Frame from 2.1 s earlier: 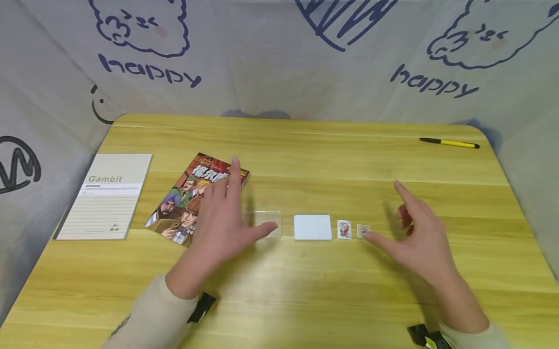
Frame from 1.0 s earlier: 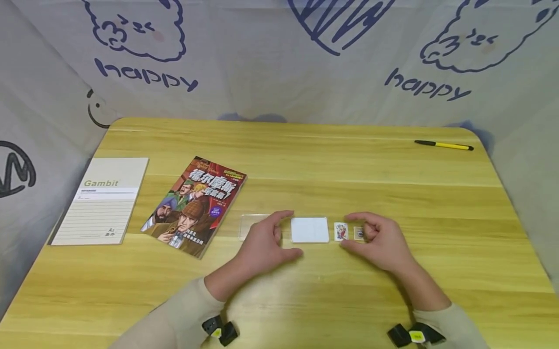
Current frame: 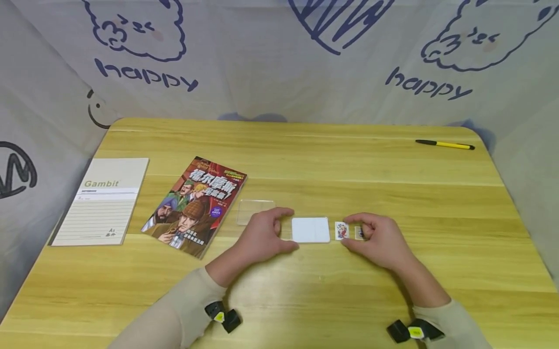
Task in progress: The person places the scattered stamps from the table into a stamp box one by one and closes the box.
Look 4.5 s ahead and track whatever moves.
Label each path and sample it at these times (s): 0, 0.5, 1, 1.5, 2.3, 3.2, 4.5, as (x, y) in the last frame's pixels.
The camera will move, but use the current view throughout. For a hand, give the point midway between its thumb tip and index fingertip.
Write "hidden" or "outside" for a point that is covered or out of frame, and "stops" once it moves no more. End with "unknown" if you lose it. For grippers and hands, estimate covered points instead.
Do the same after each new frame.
white stamp with red picture: (342, 231) (342, 231) (340, 227) (320, 228) (305, 230) stops
right hand: (338, 230) (338, 229) (336, 226) (317, 227) (302, 227) (303, 226) (354, 231)

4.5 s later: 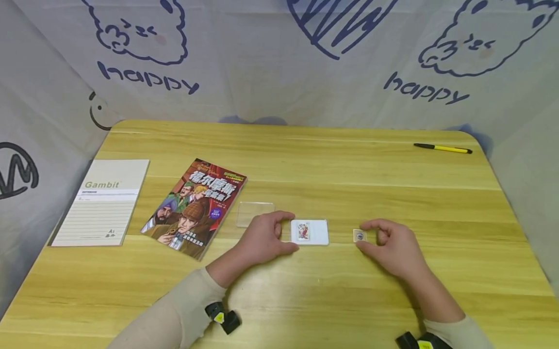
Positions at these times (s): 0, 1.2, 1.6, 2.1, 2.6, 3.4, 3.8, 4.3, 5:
small tan stamp: (359, 236) (356, 238) (339, 234) (328, 231) (322, 231) stops
left hand: (294, 229) (294, 229) (294, 229) (294, 229) (294, 229) (294, 229) (294, 229) (292, 228) (262, 215)
right hand: (352, 233) (351, 237) (334, 233) (323, 230) stops

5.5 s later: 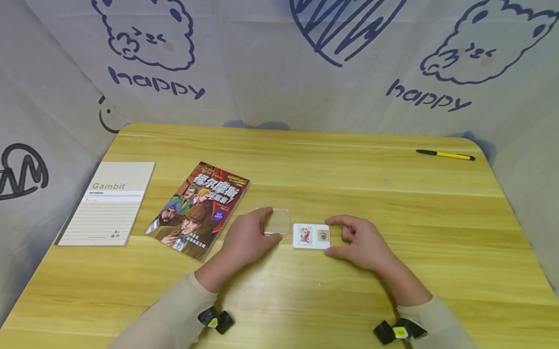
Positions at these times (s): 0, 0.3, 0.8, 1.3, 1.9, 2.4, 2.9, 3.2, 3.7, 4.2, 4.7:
clear plastic box lid: (273, 221) (273, 223) (270, 222) (296, 219) (310, 229) (311, 234) stops
left hand: (273, 219) (264, 220) (264, 221) (286, 219) (301, 227) (302, 231) (301, 232) stops

